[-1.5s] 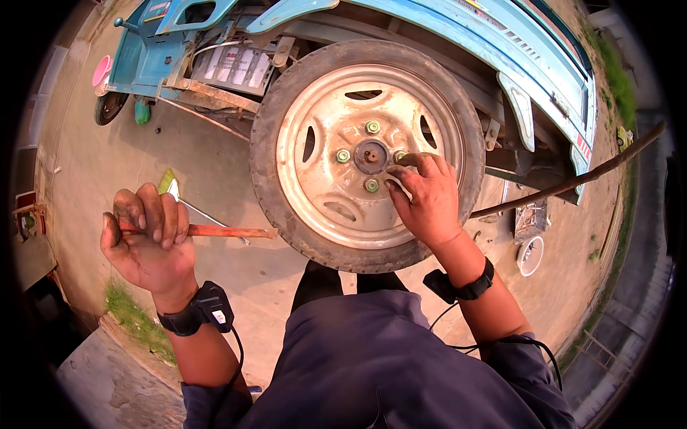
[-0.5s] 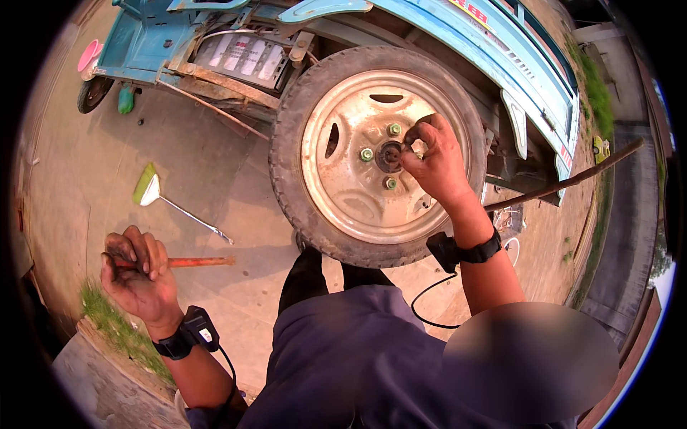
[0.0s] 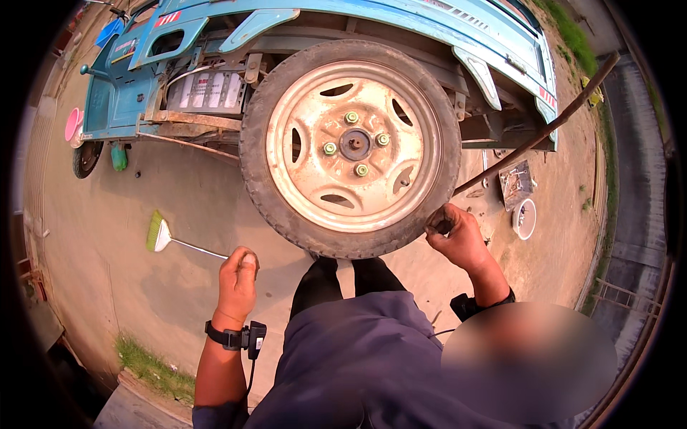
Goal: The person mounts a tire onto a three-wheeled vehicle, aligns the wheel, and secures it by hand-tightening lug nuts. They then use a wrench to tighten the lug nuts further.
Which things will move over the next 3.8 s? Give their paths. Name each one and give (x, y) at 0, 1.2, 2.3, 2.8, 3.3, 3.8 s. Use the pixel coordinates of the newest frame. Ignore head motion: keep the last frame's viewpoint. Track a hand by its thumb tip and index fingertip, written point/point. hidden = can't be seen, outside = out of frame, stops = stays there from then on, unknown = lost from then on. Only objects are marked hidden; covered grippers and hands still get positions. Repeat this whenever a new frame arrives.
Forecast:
red steel chisel: hidden (442, 337) (408, 371) (441, 346) (459, 305) (448, 296)
dark metal washer: (442, 226) (457, 365) hidden hidden hidden hidden
left hand: (250, 257)/(253, 267) (455, 379)/(462, 372) (464, 347)/(464, 336) (493, 299)/(490, 290) (484, 258)/(482, 252) (454, 254)/(457, 248)
right hand: (428, 232)/(433, 225) (457, 353)/(453, 348) (416, 375)/(411, 377) (450, 351)/(444, 352) (468, 312)/(462, 315) (455, 308)/(453, 308)

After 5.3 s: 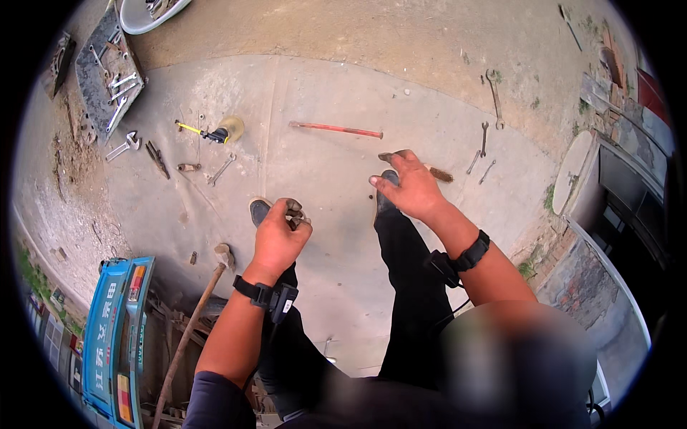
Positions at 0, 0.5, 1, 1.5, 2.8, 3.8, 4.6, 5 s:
dark metal washer: (293, 218) (395, 392) hidden hidden hidden hidden outside outside
castellated axle nut: (294, 209) outside hidden hidden hidden hidden outside outside
left hand: (306, 222)/(298, 211) (392, 406)/(415, 424) outside unknown
right hand: (375, 181)/(384, 159) (367, 321)/(321, 348) unknown

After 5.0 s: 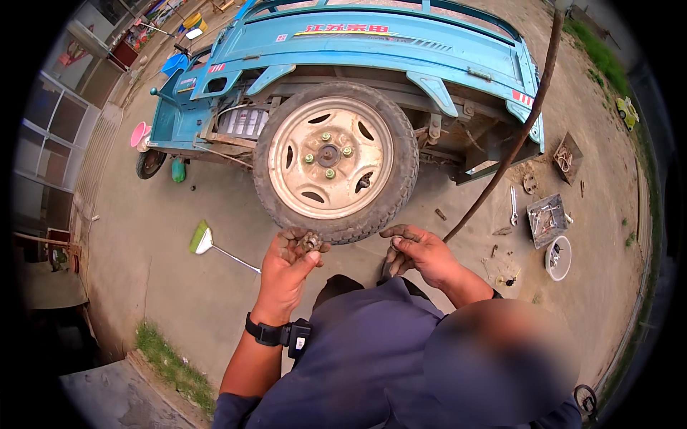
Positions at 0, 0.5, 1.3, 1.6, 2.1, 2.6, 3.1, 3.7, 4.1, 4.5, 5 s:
dark metal washer: (396, 242) (356, 188) (330, 157) (332, 157) (332, 158) (332, 158) (330, 157) (330, 157) hidden hidden hidden
castellated axle nut: (311, 242) (284, 186) (274, 181) (274, 181) (276, 178) (277, 177) (293, 166) (324, 160) stops
left hand: (315, 253)/(307, 229) (285, 194)/(289, 177) (272, 186)/(277, 177) (273, 185)/(277, 175) (275, 182)/(279, 172) (276, 185)/(279, 171) (294, 173)/(293, 159) (323, 169)/(322, 151) (330, 169)/(325, 150) stops
right hand: (394, 238)/(382, 234) (354, 199)/(354, 185) (324, 170)/(336, 161) (328, 170)/(339, 162) (334, 172)/(343, 162) (334, 172)/(341, 166) (339, 172)/(347, 164) (371, 190)/(372, 170) stops

